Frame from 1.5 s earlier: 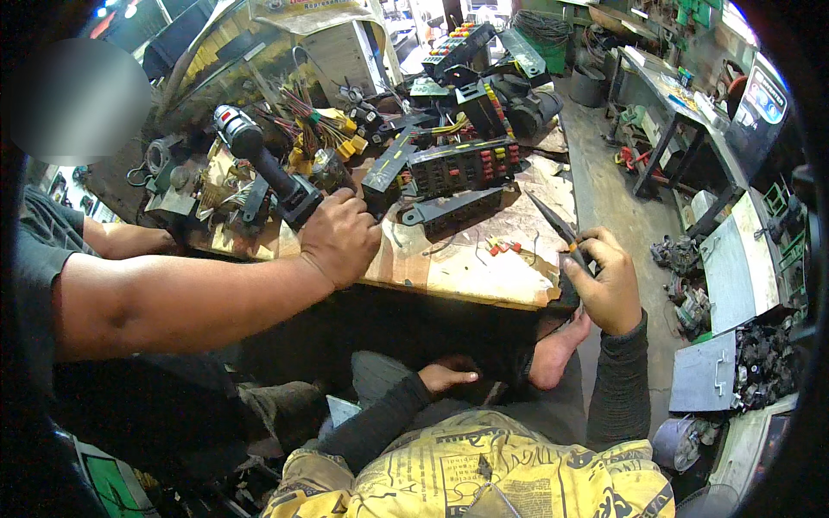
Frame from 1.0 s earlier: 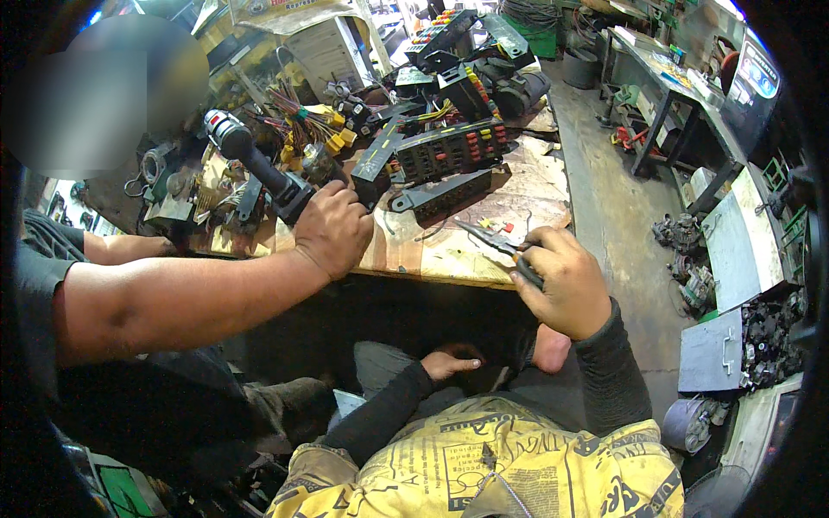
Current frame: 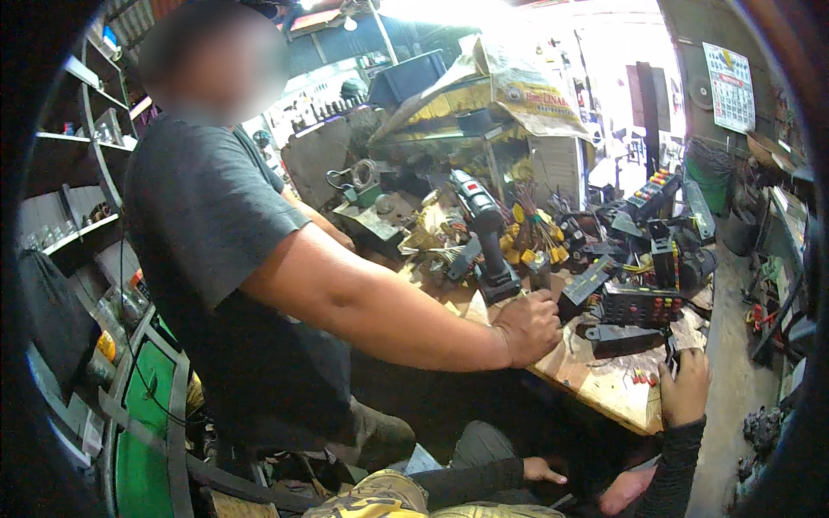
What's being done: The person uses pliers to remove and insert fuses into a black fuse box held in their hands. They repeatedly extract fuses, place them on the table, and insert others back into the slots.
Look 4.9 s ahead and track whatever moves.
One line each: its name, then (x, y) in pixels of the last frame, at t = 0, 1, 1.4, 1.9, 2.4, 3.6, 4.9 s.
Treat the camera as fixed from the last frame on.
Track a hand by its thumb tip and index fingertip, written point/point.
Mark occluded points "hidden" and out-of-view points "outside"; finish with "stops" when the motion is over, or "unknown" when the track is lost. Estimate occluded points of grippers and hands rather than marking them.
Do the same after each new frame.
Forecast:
black fuse box with gray metal bracket: (624, 341) (624, 341) (624, 341) (624, 341) (624, 341) (624, 341) (616, 325)
left hand: (565, 481)/(566, 479) (563, 476)/(566, 468) (565, 477)/(566, 471) (563, 479)/(565, 474) (567, 479)/(557, 479) (578, 396)/(589, 364) (581, 352)/(582, 315)
right hand: (665, 369)/(679, 361) (566, 479)/(568, 477) (567, 480)/(572, 482) (567, 481)/(571, 485) (561, 485)/(562, 491) (564, 483)/(565, 475) (559, 482)/(560, 471)

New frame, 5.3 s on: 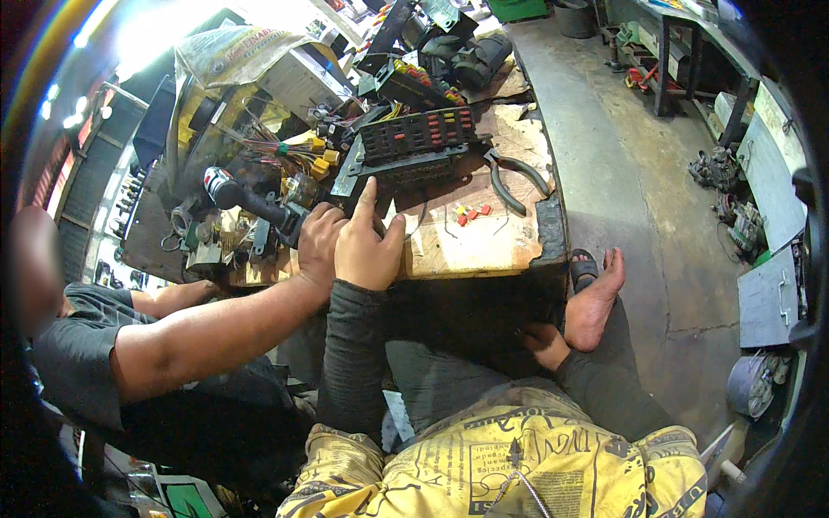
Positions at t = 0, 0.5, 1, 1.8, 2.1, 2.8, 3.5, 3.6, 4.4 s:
left hand: (396, 218)/(369, 180) (395, 204)/(367, 168) (419, 263)/(392, 214) (518, 353)/(521, 321) (519, 349)/(524, 327) (521, 353)/(522, 337) (520, 354)/(522, 334) (520, 354)/(522, 333) (517, 354)/(515, 344)
right hand: (522, 343)/(517, 331) (519, 341)/(516, 332) (546, 307)/(545, 289) (613, 266)/(618, 247) (607, 264)/(615, 245) unknown

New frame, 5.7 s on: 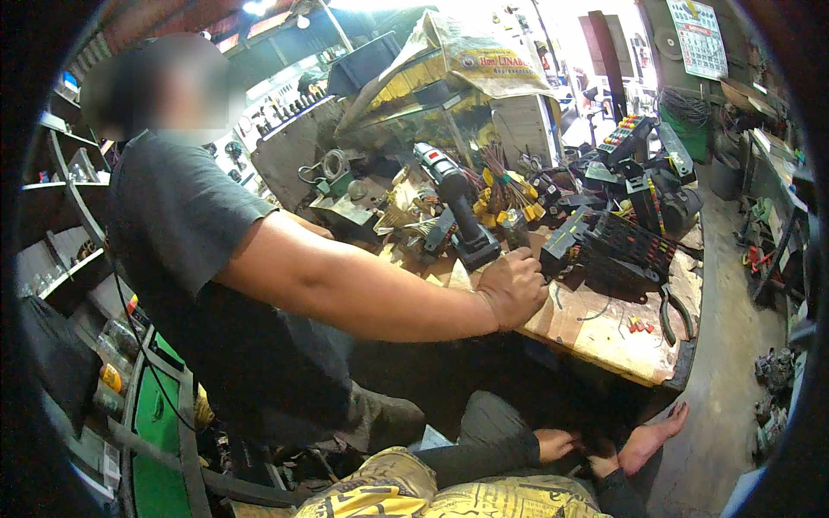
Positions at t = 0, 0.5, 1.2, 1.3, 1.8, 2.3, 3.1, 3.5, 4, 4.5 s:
black fuse box with colored fuses: (632, 243) (632, 243) (632, 243) (632, 243) (632, 243) (636, 245) (655, 249) (655, 249) (633, 241) (623, 244)
green blade fuse: hidden hidden hidden hidden (655, 413) (667, 274) (664, 283) (664, 284) (661, 262) (646, 221)
left hand: (574, 448)/(571, 447) (571, 449)/(572, 447) (578, 446)/(572, 448) (584, 444)/(581, 442) (595, 272)/(599, 257) (610, 222)/(613, 207) (643, 290)/(653, 261) (646, 291)/(655, 270) (614, 245)/(615, 223) (598, 221)/(596, 206)
right hand: (620, 413)/(608, 413) (581, 439)/(578, 435) (582, 447)/(579, 443) (591, 447)/(590, 442) (655, 417)/(660, 403) (671, 284)/(674, 264) (662, 297)/(670, 273) (662, 304)/(670, 277) (664, 269)/(666, 255) (651, 226)/(651, 214)

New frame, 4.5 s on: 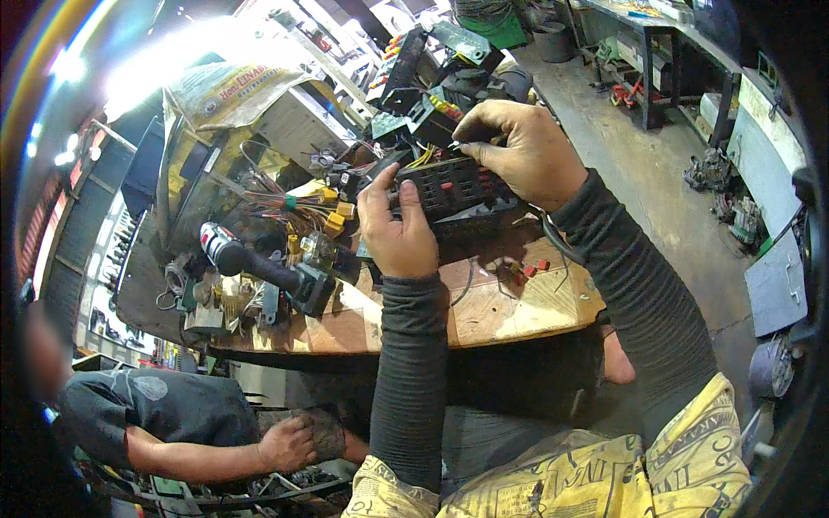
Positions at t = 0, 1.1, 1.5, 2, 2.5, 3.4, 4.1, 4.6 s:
left hand: (405, 183)/(393, 168) (404, 176)/(395, 162) (404, 176)/(396, 160) (408, 171)/(405, 156) (407, 168)/(407, 154) (407, 172)/(406, 158) stops
right hand: (469, 146)/(461, 132) (463, 192)/(453, 183) (458, 176)/(442, 149) (458, 180)/(442, 156) (462, 173)/(443, 149) (543, 256)/(533, 243) (530, 281)/(533, 273) (526, 281)/(524, 268)

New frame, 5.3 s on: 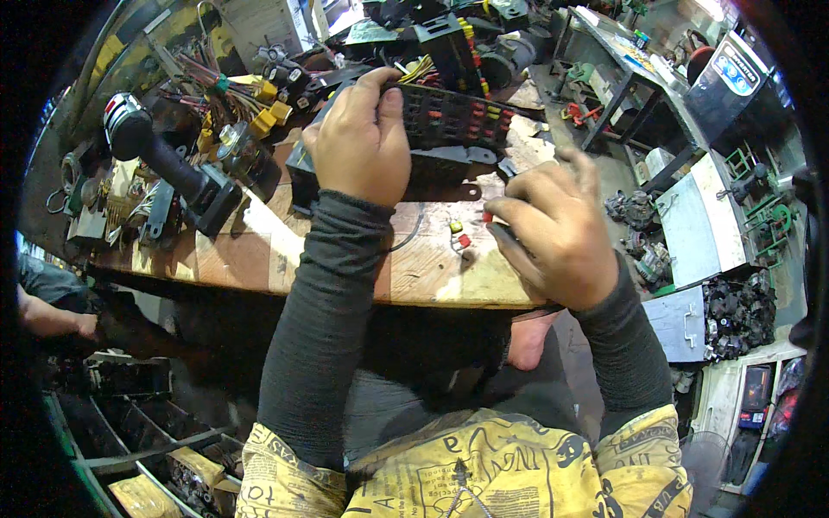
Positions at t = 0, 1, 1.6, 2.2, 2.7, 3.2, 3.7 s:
black fuse box with colored fuses: (444, 119) (430, 121) (431, 118) (426, 112) (428, 110) (427, 105) (426, 103)
red blade fuse: (487, 218) (610, 151) (476, 142) (434, 134) hidden hidden hidden
right hand: (500, 226)/(500, 211) (650, 204)/(666, 189) (481, 154)/(482, 141) (448, 135)/(445, 118) (446, 121)/(438, 70) (445, 126)/(440, 85) (442, 123)/(434, 82)

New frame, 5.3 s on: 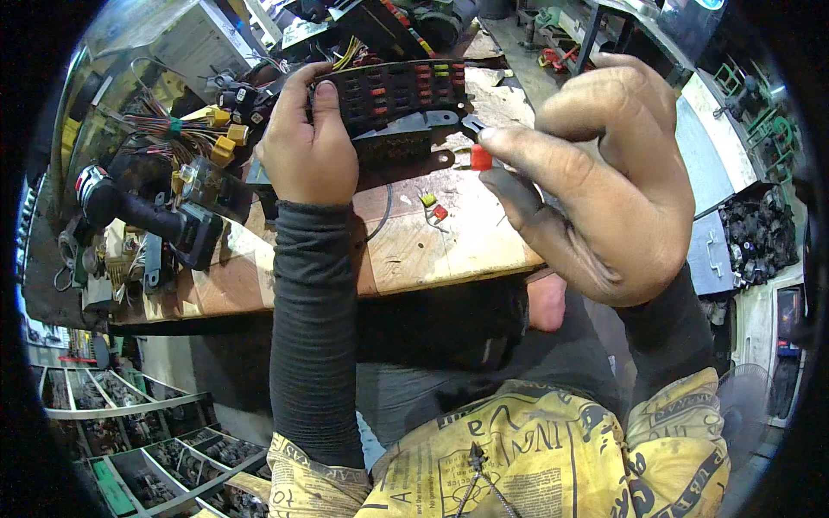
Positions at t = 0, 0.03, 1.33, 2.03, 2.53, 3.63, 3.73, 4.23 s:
black fuse box with colored fuses: (390, 93) (390, 92) (374, 98) (388, 93) (393, 93) (393, 90) (392, 91) (409, 89)
red blade fuse: (479, 158) (479, 156) (359, 72) (361, 74) (357, 70) (360, 74) (364, 75) hidden
yellow blade fuse: (429, 199) (429, 199) (429, 199) (429, 199) (429, 199) hidden hidden (431, 164)
left hand: (320, 83)/(322, 67) (317, 83)/(321, 65) (335, 79)/(333, 63) (352, 97)/(332, 67) (350, 100)/(331, 65) (357, 99)/(331, 65) (364, 100)/(337, 67) (379, 106)/(347, 66)
right hand: (510, 184)/(503, 142) (510, 183)/(502, 138) (372, 79)/(373, 71) (368, 73)/(367, 57) (373, 78)/(372, 66) (443, 201)/(454, 182) (442, 205)/(459, 183) (452, 173)/(457, 157)

